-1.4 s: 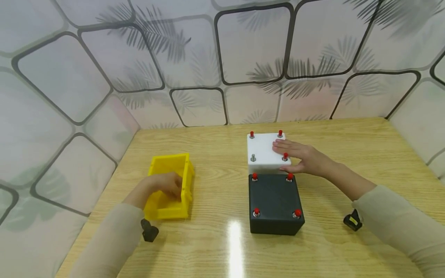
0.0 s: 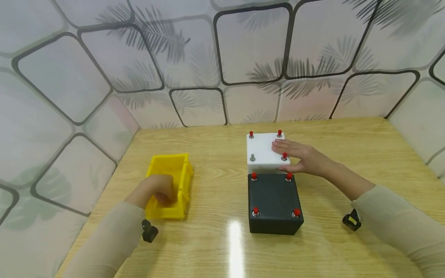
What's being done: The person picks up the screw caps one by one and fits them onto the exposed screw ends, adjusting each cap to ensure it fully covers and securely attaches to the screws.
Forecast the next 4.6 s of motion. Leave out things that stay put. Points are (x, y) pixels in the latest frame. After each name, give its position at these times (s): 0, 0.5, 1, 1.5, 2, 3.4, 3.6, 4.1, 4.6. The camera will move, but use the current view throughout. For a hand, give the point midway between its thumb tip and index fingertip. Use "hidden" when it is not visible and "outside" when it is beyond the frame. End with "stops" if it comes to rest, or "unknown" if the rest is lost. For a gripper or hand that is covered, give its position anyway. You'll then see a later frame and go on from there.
left hand: (171, 198) (170, 187) (173, 178) (177, 171) (184, 171) (186, 171) (186, 173) (188, 172) (189, 170)

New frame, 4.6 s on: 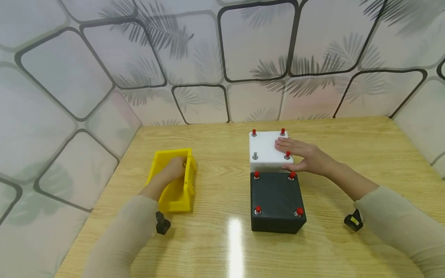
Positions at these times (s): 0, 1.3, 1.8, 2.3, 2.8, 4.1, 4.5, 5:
small red screw cap: hidden hidden hidden hidden (179, 168) (192, 152) (198, 150) (209, 148)
left hand: (191, 167) (186, 171) (187, 171) (181, 169) (180, 167) (193, 152) (200, 149) (210, 146)

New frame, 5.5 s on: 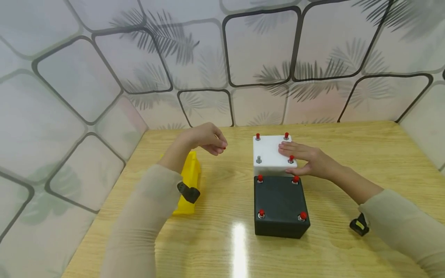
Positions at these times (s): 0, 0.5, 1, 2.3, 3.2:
small red screw cap: (225, 148) (234, 145) (245, 146) (258, 157) hidden
left hand: (225, 146) (235, 143) (246, 144) (257, 154) unknown

